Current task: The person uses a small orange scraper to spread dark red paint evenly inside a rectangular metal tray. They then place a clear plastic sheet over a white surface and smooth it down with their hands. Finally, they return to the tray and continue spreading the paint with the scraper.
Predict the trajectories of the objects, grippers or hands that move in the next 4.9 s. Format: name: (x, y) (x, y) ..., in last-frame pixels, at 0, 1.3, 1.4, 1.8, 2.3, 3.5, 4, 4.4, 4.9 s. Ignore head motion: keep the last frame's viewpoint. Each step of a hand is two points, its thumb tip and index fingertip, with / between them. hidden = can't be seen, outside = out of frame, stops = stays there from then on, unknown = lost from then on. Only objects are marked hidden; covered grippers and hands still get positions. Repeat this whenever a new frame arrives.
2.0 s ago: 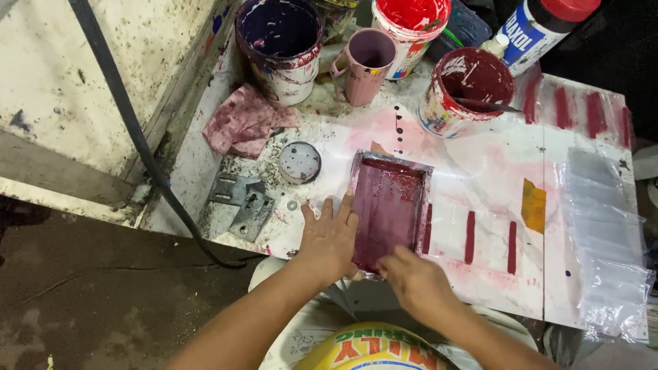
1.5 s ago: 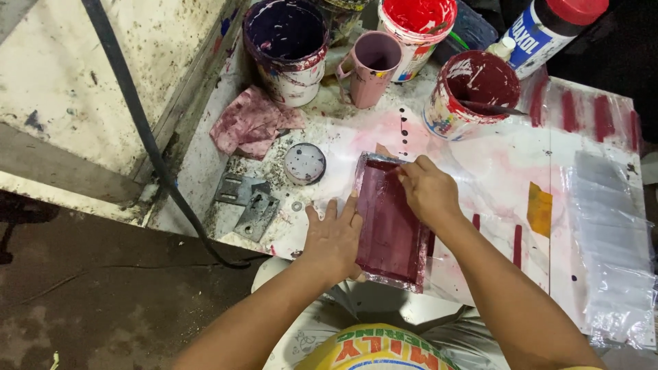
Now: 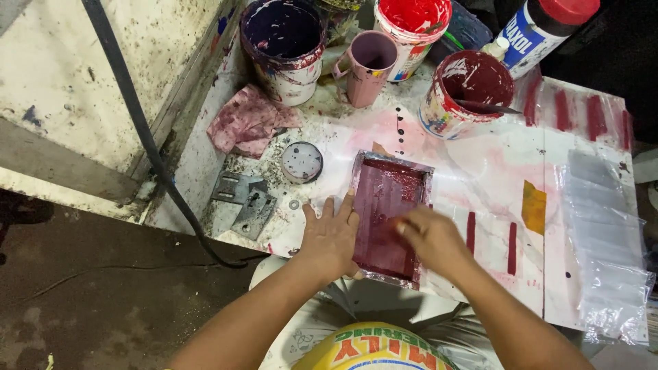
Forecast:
small orange scraper: (397, 224) (410, 174) (404, 179) (393, 181) hidden (401, 177) (389, 187) (393, 185) (399, 182)
right hand: (398, 229)/(397, 224) (412, 177)/(413, 173) (403, 184)/(403, 180) (397, 183)/(397, 184) (389, 262)/(387, 266) (402, 179)/(403, 178) (393, 193)/(398, 196) (391, 277)/(380, 268) (401, 188)/(402, 182)

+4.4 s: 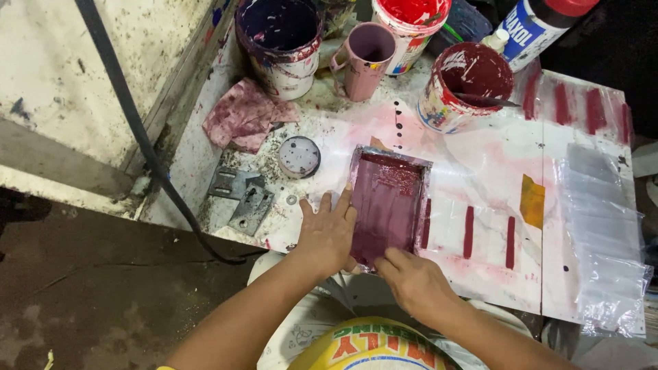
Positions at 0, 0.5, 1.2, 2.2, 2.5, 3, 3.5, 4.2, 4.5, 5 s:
small orange scraper: (392, 180) (398, 178) hidden hidden (400, 180) hidden hidden (389, 273) stops
clear plastic sheet with four red stripes: (454, 230) (454, 230) (454, 230) (454, 230) (454, 230) (454, 230) (454, 230) (454, 230) (454, 230) (609, 209)
left hand: (361, 272)/(349, 217) (356, 271)/(351, 213) (360, 276)/(349, 217) (355, 272)/(349, 215) (354, 272)/(350, 216) (360, 273)/(350, 216) (359, 276)/(349, 216) (358, 219)/(354, 202) (355, 212)/(351, 211) (350, 210)/(344, 209)
right hand: (389, 273)/(378, 264) (399, 183)/(401, 177) (391, 267)/(385, 260) (384, 265)/(383, 266) (401, 187)/(402, 182) (396, 261)/(385, 255) (385, 275)/(378, 268) (508, 288)/(507, 278) (553, 253)/(547, 256) (544, 238)/(537, 249)

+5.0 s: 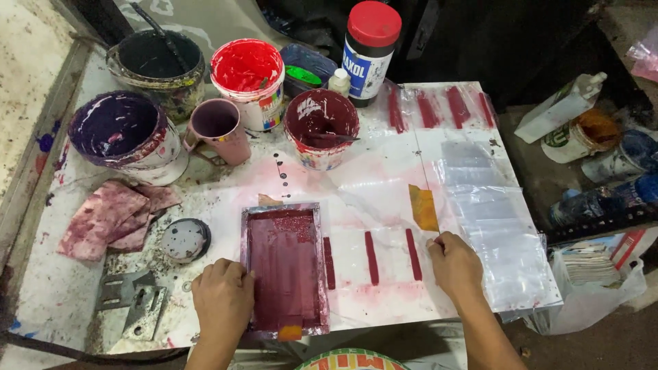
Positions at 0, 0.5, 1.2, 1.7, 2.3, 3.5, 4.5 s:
rectangular metal tray with dark red paint: (285, 270) (286, 270) (286, 270) (287, 270) (288, 269) (289, 269) (196, 250)
left hand: (249, 275)/(242, 276) (252, 276)/(244, 278) (254, 278)/(243, 278) (255, 280)/(240, 284) (252, 287)/(241, 297) (246, 286)/(240, 296) (149, 273)/(132, 284)

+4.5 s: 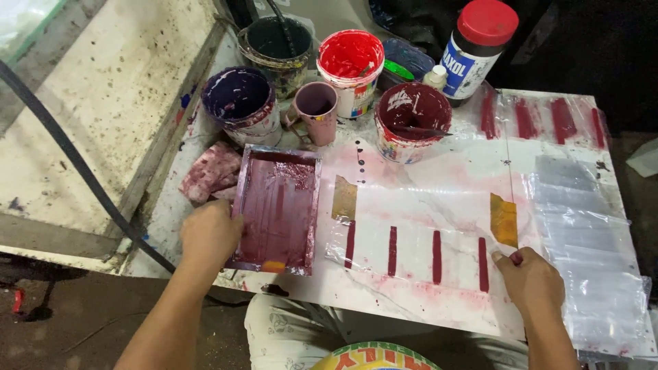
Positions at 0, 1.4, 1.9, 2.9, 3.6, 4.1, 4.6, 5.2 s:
left hand: (240, 219)/(225, 224) (232, 206)/(237, 217) (247, 213)/(237, 215) (322, 231)/(324, 227) (340, 239)/(337, 236) (351, 224)/(350, 228) (353, 224)/(353, 223) (346, 216)/(346, 217)
right hand: (499, 252)/(511, 273) (497, 251)/(511, 271) (496, 251)/(509, 269) (500, 252)/(510, 267) (503, 258)/(501, 257) (504, 258)/(498, 252) (504, 257)/(501, 257) (509, 256)/(508, 257)

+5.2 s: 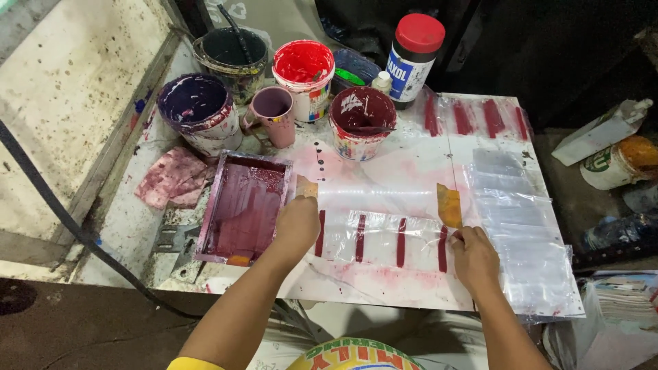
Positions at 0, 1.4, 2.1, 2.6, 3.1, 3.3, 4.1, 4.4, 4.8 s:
clear plastic sheet with four red stripes: (380, 239) (470, 150) (491, 113) (478, 118) (478, 109) stops
plain clear plastic sheet: hidden hidden hidden hidden hidden hidden (529, 216) (528, 218) (515, 207)
left hand: (308, 215)/(308, 215) (396, 131)/(405, 126) (433, 109)/(439, 101) (435, 109)/(433, 106) (436, 99)/(435, 98) (440, 125)/(440, 126) (401, 233)/(399, 225) (407, 239)/(405, 230) (480, 269)/(457, 222)
right hand: (456, 239)/(456, 241) (561, 144)/(558, 149) (570, 94)/(568, 100) (558, 96)/(560, 89) (550, 114)/(552, 107) (524, 172)/(524, 156) (545, 219)/(539, 221) (566, 213)/(564, 220) (547, 207)/(538, 210)

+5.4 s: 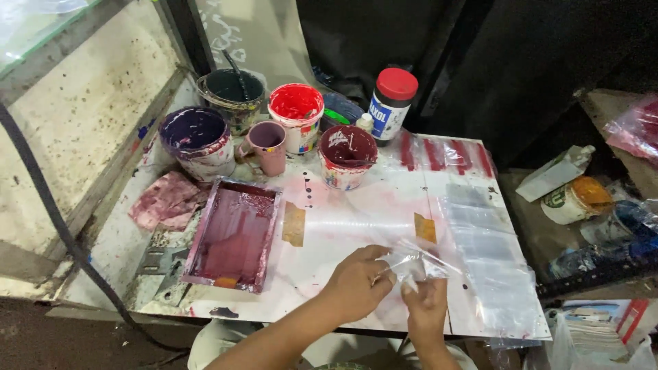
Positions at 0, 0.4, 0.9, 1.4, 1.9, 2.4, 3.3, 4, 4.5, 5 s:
plain clear plastic sheet: (415, 264) (430, 248) (375, 255) (352, 247) (349, 280) (361, 273) (372, 291) (370, 263) stops
left hand: (392, 277)/(385, 288) (375, 267)/(375, 272) (365, 252)/(356, 264) (335, 232)/(340, 227) (336, 272)/(338, 264) (309, 298)/(322, 282) (309, 282)/(316, 271) (302, 238)/(306, 231) (304, 235)/(306, 229) (314, 243)/(305, 225)
right hand: (405, 285)/(427, 252) (425, 274)/(486, 250) (401, 277)/(426, 241) (405, 295)/(400, 277) (384, 305)/(360, 284) (412, 272)/(409, 263) (436, 274)/(437, 272) (439, 280)/(446, 264) (441, 284)/(446, 269) (438, 283)/(443, 271)

